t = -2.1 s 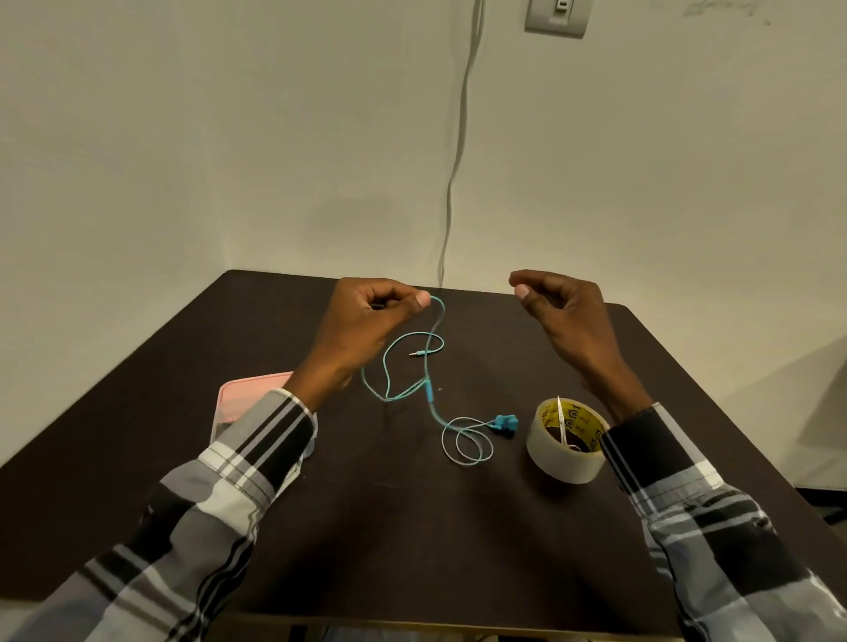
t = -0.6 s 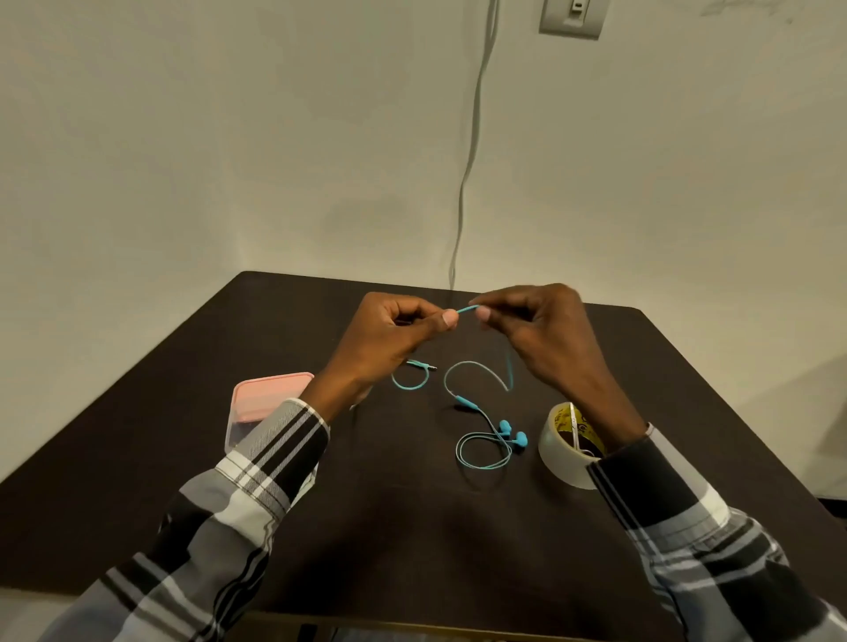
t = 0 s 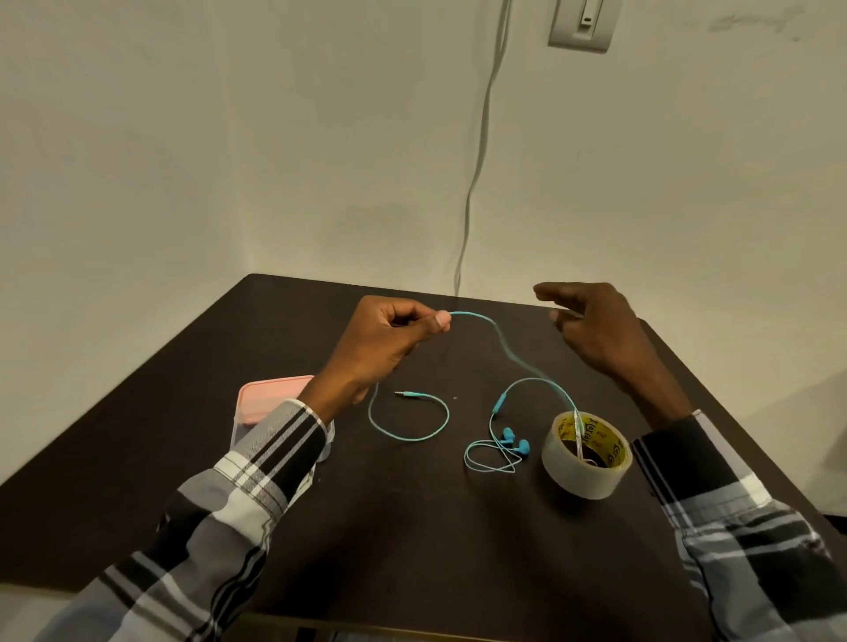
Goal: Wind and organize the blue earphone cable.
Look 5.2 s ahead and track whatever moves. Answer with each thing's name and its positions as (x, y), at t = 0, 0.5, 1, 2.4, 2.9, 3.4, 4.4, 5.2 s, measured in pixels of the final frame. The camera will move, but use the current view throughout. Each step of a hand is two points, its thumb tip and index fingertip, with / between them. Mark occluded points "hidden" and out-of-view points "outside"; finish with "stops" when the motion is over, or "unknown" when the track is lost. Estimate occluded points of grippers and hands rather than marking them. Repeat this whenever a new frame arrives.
blue earphones: (503, 377) (476, 382) (498, 380) (499, 407) (497, 400) (444, 378) (488, 384) (436, 389)
left hand: (444, 314)/(446, 326) (447, 311)/(449, 323) (425, 318)/(430, 328) (443, 325)/(448, 340) (449, 349)/(455, 380) (402, 275)/(416, 297) (448, 369)/(467, 382) (411, 318)/(427, 322)
right hand: (550, 315)/(535, 287) (478, 308)/(469, 298) (562, 310)/(544, 291) (469, 347)/(464, 317) (486, 317)/(477, 311) (442, 392)/(425, 385) (483, 271)/(481, 274) (445, 400)/(441, 405)

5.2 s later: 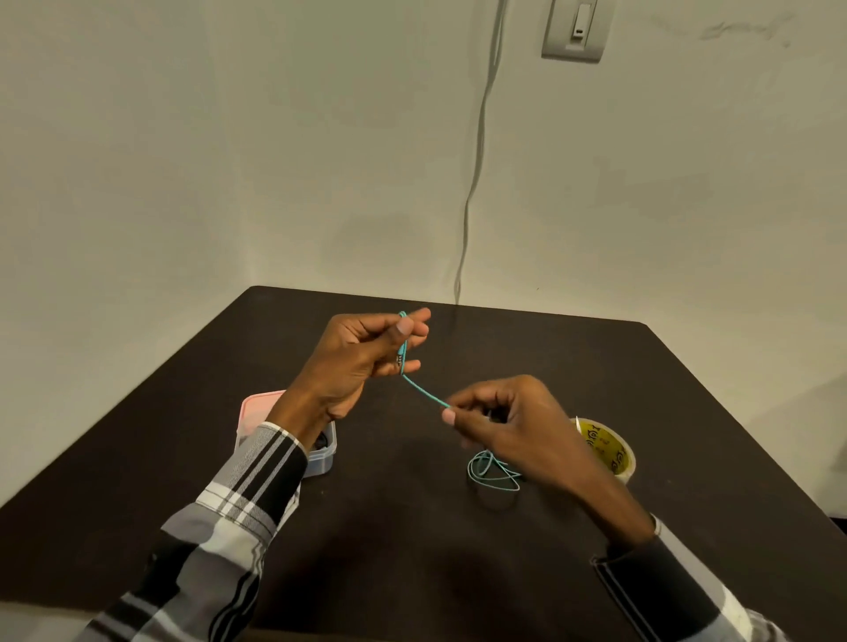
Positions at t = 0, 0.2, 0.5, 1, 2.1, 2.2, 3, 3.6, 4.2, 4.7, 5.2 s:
blue earphones: (437, 400) (472, 394) (483, 396) (427, 350) (466, 386) (458, 379) (468, 374) (461, 384) (433, 370) (482, 399) (454, 372)
left hand: (411, 329)/(427, 333) (424, 350)/(435, 353) (456, 379)/(468, 387) (414, 310)/(441, 322) (470, 367)/(492, 379) (462, 351)/(489, 366) (445, 346)/(452, 344) (465, 367)/(491, 382) (440, 348)/(453, 341) (470, 399)/(483, 399) (450, 348)/(482, 347)
right hand: (446, 411)/(442, 416) (469, 381)/(469, 388) (464, 334)/(471, 337) (456, 353)/(454, 356) (481, 309)/(484, 313) (482, 313)/(482, 316) (494, 389)/(485, 391) (479, 329)/(476, 327) (448, 435)/(432, 421) (495, 373)/(496, 373) (471, 355)/(462, 348)

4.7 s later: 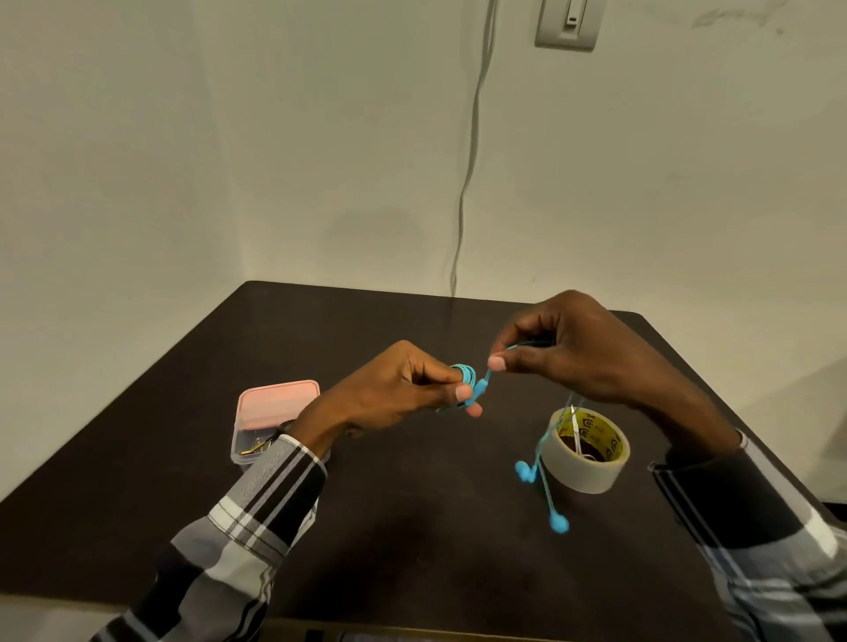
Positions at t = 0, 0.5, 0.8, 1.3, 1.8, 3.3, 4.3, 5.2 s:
blue earphones: (476, 388) (451, 361) (429, 330) (461, 370) (462, 381) (481, 388) (488, 390) (490, 390)
left hand: (465, 389)/(479, 388) (444, 337)/(476, 336) (417, 305)/(447, 294) (454, 368)/(465, 367) (456, 359)/(484, 373) (459, 363)/(477, 369) (465, 360)/(485, 363) (467, 359)/(483, 367)
right hand: (489, 362)/(490, 363) (466, 345)/(457, 339) (442, 407)/(425, 416) (505, 383)/(484, 366) (472, 342)/(458, 336) (491, 373)/(470, 365) (483, 383)/(482, 345) (491, 385)/(495, 349)

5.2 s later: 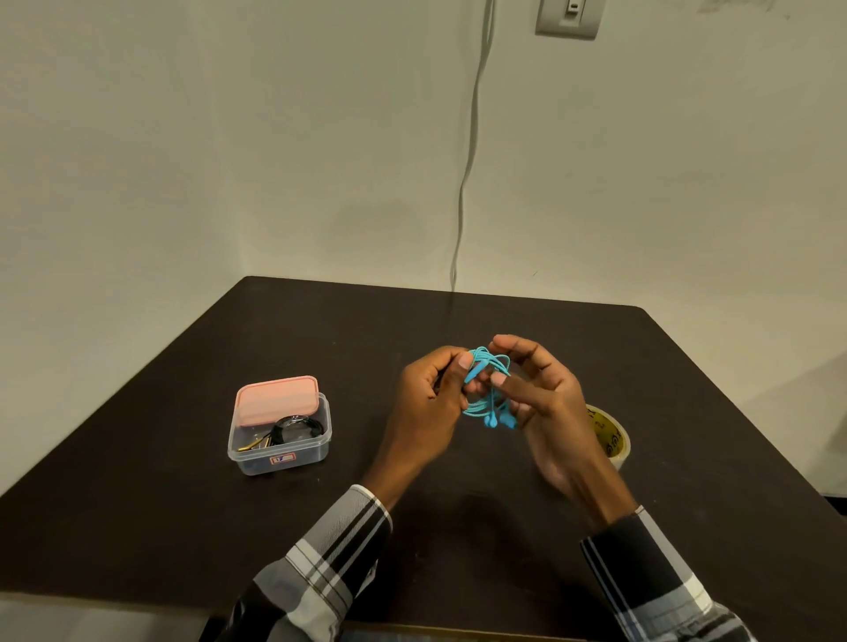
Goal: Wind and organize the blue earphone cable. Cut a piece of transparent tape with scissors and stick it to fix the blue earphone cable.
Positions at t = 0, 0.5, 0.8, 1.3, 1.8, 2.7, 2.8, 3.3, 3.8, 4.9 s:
blue earphones: (487, 387) (480, 385) (468, 403) (448, 456) (449, 461) (465, 466) stops
roll of transparent tape: (606, 437) (606, 437) (606, 437) (606, 437) (606, 437) (606, 437) (606, 437) (606, 437) (606, 437) (548, 424)
small metal scissors: hidden hidden hidden (576, 429) (576, 429) (576, 429) (576, 429) (570, 418) (563, 409) (548, 405)
left hand: (465, 354)/(481, 363) (446, 360)/(476, 365) (459, 390)/(461, 380) (439, 440)/(429, 435) (434, 434)/(438, 438) (465, 401)/(465, 398) (483, 400)/(482, 399) (522, 421)/(519, 416) (564, 385)/(564, 381) (506, 371)/(493, 351)
right hand: (490, 381)/(494, 345) (496, 382)/(493, 352) (493, 393)/(479, 375) (465, 440)/(464, 428) (459, 435)/(460, 430) (592, 387)/(590, 389) (599, 408)/(601, 407) (566, 423)/(575, 419) (558, 393)/(553, 387) (532, 429)/(536, 421)

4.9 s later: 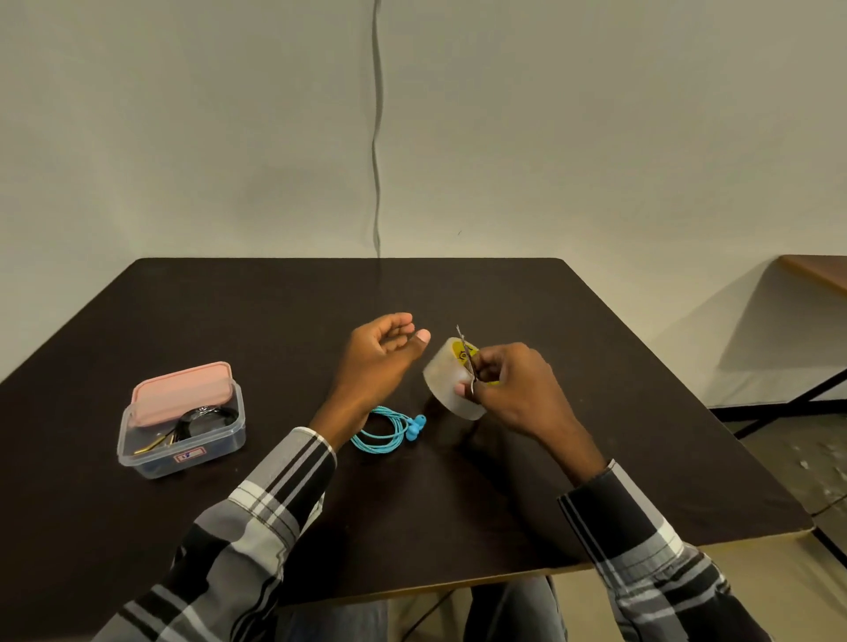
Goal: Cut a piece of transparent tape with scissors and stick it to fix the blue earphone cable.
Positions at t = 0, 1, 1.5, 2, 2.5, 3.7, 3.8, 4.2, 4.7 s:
roll of transparent tape: (455, 379) (421, 355) (418, 368) (417, 375) (423, 369) (425, 374) (427, 372) (428, 378) (430, 383)
small metal scissors: (468, 360) (465, 350) (456, 358) (452, 366) (457, 362) (455, 369) (462, 368) (468, 363) (471, 362)
left hand: (425, 331)/(412, 312) (421, 344)/(411, 304) (400, 331)/(403, 322) (392, 334)/(394, 336) (394, 328)/(398, 309) (394, 347)/(393, 350) (395, 348)/(395, 352) (403, 352)/(402, 343) (404, 355)/(407, 348)
right hand: (455, 385)/(459, 377) (438, 371)/(441, 367) (433, 380)/(431, 374) (433, 385)/(428, 378) (438, 381)/(430, 371) (435, 388)/(431, 377) (440, 383)/(436, 374) (445, 382)/(439, 374) (449, 385)/(444, 380)

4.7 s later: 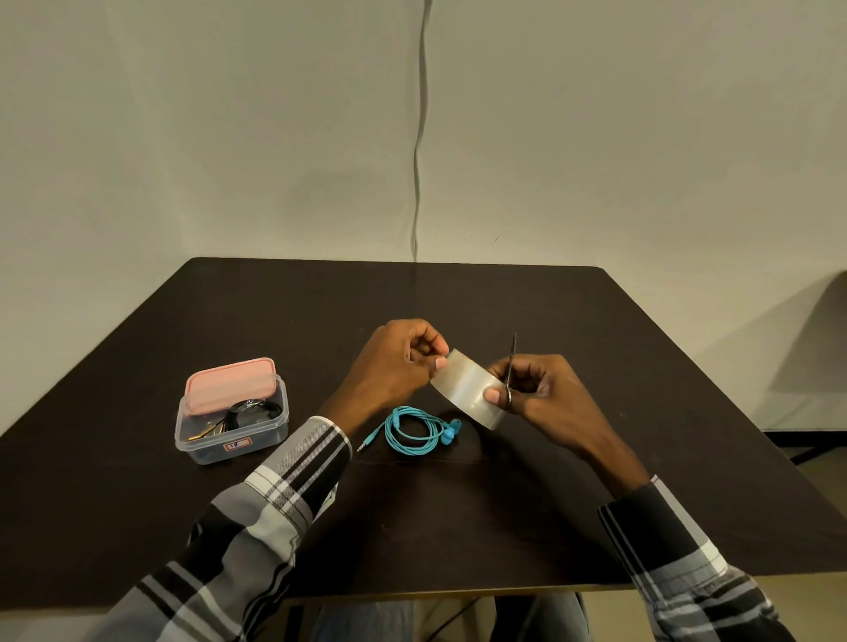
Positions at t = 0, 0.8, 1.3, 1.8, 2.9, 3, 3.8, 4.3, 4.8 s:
roll of transparent tape: (470, 388) (475, 387) (471, 387) (479, 387) (486, 395) (487, 390) (472, 372) stops
small metal scissors: (511, 369) (504, 356) (516, 365) (523, 358) (529, 339) (531, 337) (539, 338) (528, 327) (515, 320)
left hand: (443, 359)/(446, 352) (445, 350)/(446, 332) (448, 329)/(451, 330) (456, 317)/(456, 319) (510, 301)/(511, 296) (508, 298)/(512, 295) (502, 290)/(509, 287) (492, 297)/(507, 290) (489, 295)/(506, 291)
right hand: (487, 391)/(482, 385) (481, 377)/(481, 373) (493, 386)/(496, 388) (500, 377)/(500, 377) (509, 365)/(540, 355) (517, 362)/(546, 351) (537, 365)/(554, 342) (531, 353)/(545, 330) (526, 349)/(537, 322)

